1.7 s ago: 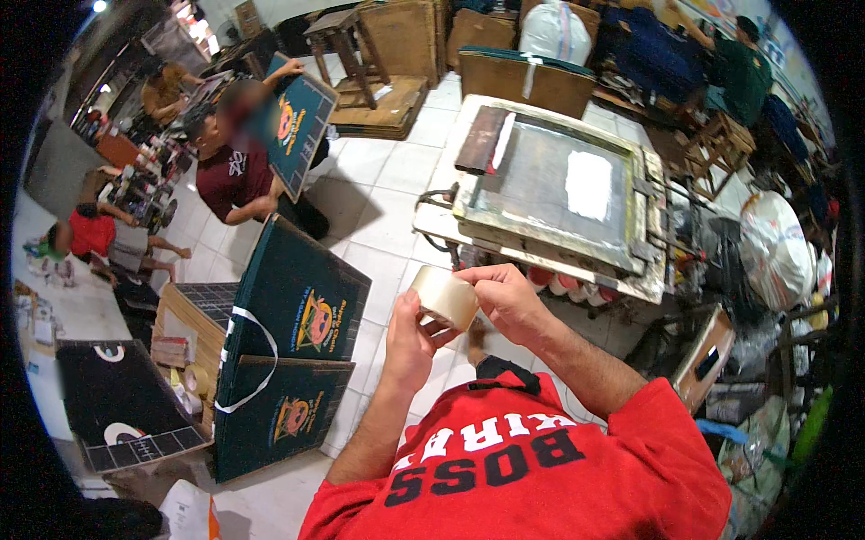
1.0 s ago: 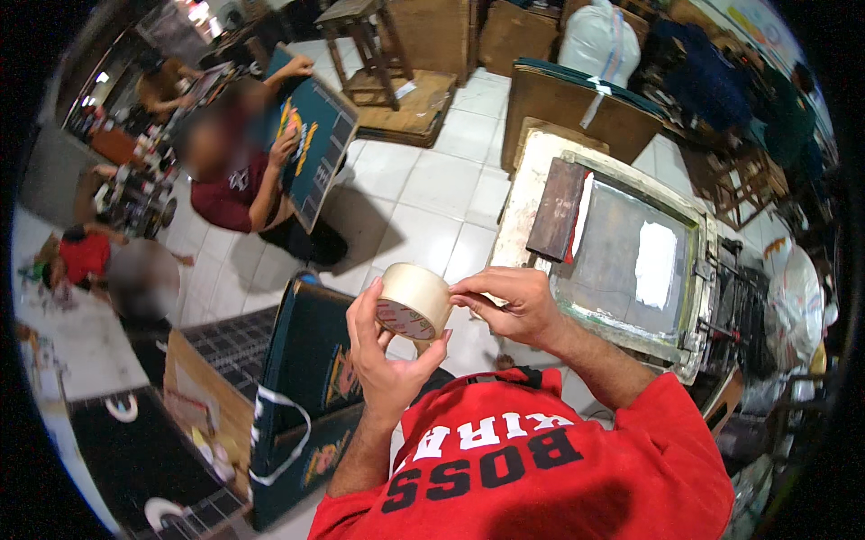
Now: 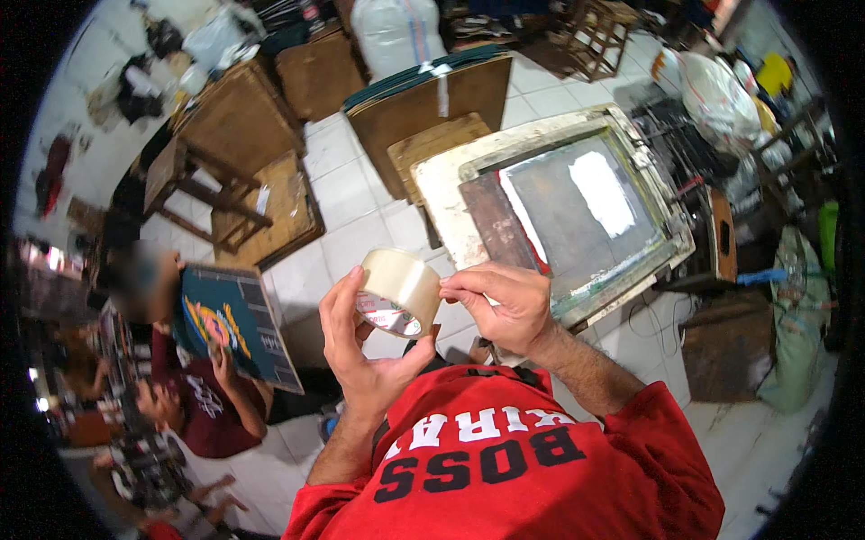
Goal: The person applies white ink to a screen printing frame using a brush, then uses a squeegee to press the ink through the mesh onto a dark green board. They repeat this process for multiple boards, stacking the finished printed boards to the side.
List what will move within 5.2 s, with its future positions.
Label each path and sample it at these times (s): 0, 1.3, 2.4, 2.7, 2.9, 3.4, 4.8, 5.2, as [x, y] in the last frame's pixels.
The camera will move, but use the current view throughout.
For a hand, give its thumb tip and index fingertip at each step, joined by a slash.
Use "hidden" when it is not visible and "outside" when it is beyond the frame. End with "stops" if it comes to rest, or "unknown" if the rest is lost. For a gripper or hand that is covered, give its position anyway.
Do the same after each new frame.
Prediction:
roll of clear packing tape: [397, 293] [436, 155] [488, 172] [483, 167] [486, 172] [478, 181] [534, 261] [488, 217]
left hand: [427, 331]/[360, 269] [425, 196]/[432, 121] [471, 218]/[471, 135] [469, 216]/[468, 129] [470, 223]/[472, 132] [464, 235]/[469, 136] [370, 123]/[362, 117] [202, 68]/[217, 51]
right hand: [450, 293]/[450, 281] [456, 182]/[472, 169] [505, 200]/[521, 188] [507, 197]/[513, 190] [514, 204]/[521, 199] [508, 214]/[519, 206] [504, 286]/[522, 262] [399, 209]/[359, 186]

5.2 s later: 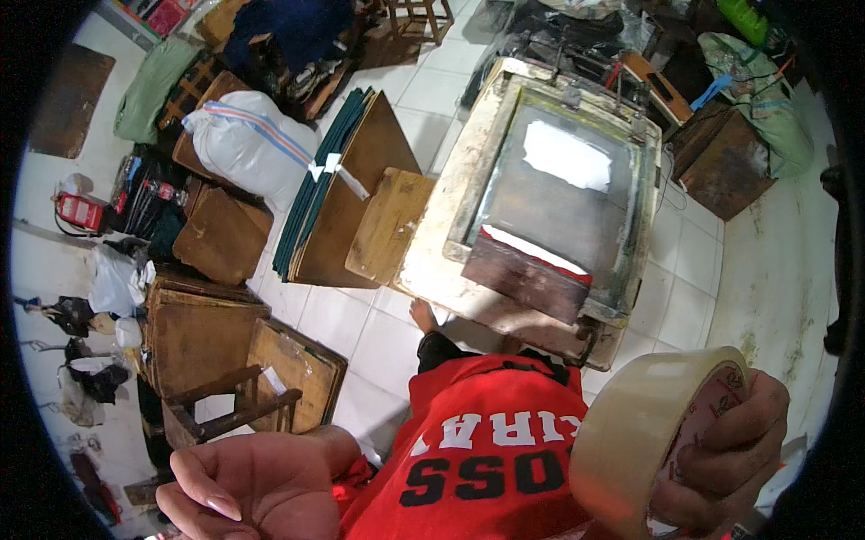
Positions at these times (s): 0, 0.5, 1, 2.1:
roll of clear packing tape: [655, 439] [378, 230] [394, 238] [394, 238]
wooden squeegee with red blade: [528, 273] [528, 273] [528, 273] [637, 131]
hinged screen printing frame: [557, 193] [557, 193] [557, 193] [596, 135]
strip of clear tape: hidden [141, 278] [234, 289] [234, 289]
left hand: outside [171, 290]/[133, 277] [262, 229]/[235, 208] [407, 123]/[427, 118]
right hand: [621, 522]/outside [379, 248]/[364, 219] [392, 289]/[380, 266] [679, 185]/[691, 134]

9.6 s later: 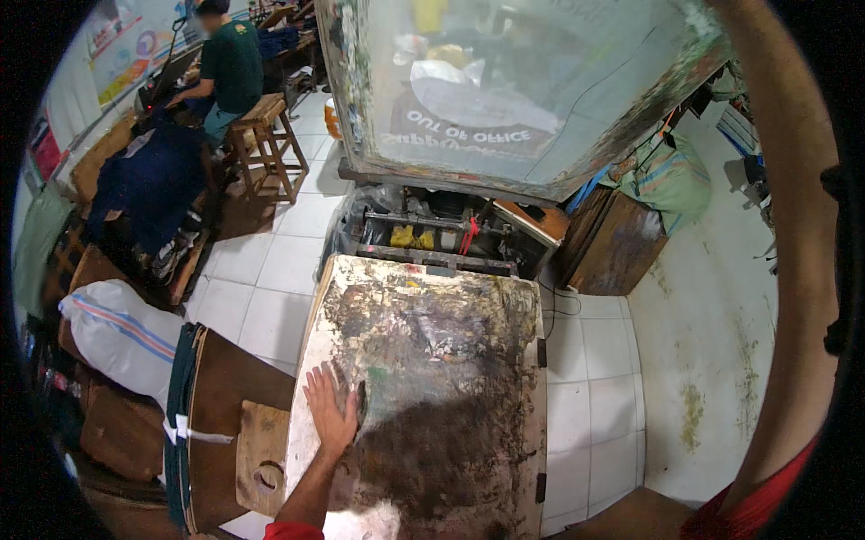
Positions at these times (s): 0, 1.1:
hinged screen printing frame: [507, 81] [439, 476]
left hand: [352, 396]/[322, 370] [218, 524]/[291, 501]
right hand: outside outside/[574, 539]

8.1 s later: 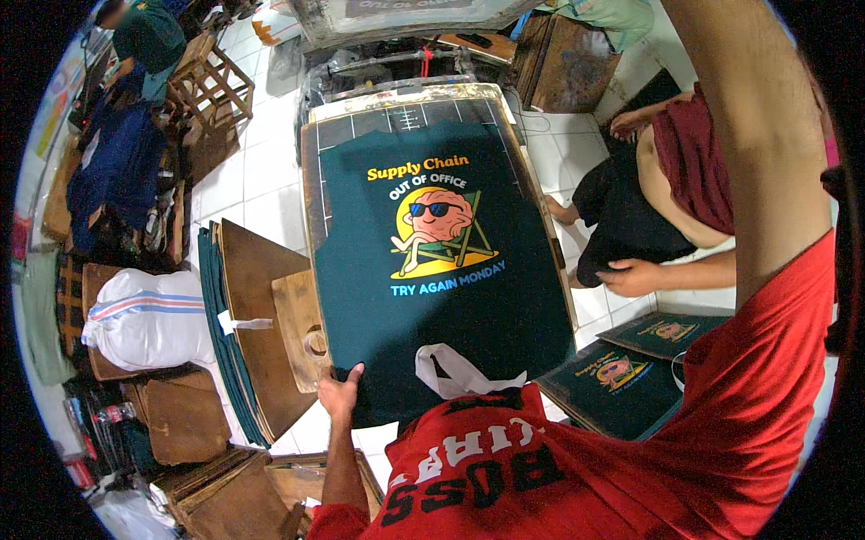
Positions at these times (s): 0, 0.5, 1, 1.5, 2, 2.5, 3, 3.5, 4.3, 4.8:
hinged screen printing frame: hidden [408, 41] [422, 16] outside outside [391, 7] [335, 20] [437, 22] [439, 231] [436, 226]
left hand: [362, 365]/[334, 367] [355, 366]/[318, 350] [361, 362]/[314, 351] [416, 155]/[384, 131] [444, 130]/[419, 110] [444, 128]/[420, 103] [536, 260]/[537, 231] [469, 195]/[436, 154] [394, 356]/[393, 376] [439, 355]/[363, 328]

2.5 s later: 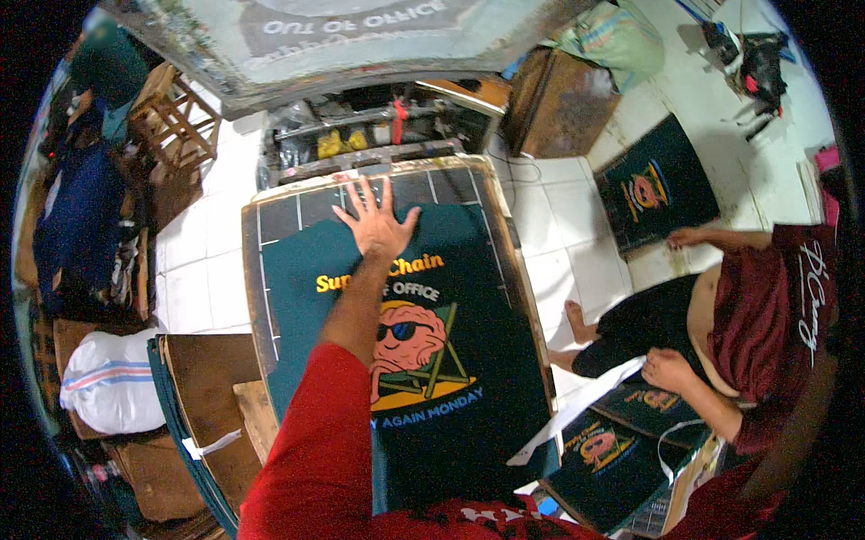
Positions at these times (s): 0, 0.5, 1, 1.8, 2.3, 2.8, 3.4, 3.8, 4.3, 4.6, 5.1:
wooden squeegee with red blade: hidden hidden hidden [410, 303] [403, 293] [403, 280] [398, 272] [402, 288] [412, 326] stops
hinged screen printing frame: [358, 38] [268, 70] [384, 108] [410, 351] [406, 341] stops
left hand: [416, 209]/[386, 176] [524, 373]/[527, 340] [440, 426]/[389, 372] [367, 477]/[368, 488] [414, 476]/[331, 453] stops
right hand: [655, 366]/[655, 362] [739, 222]/[738, 213] unknown

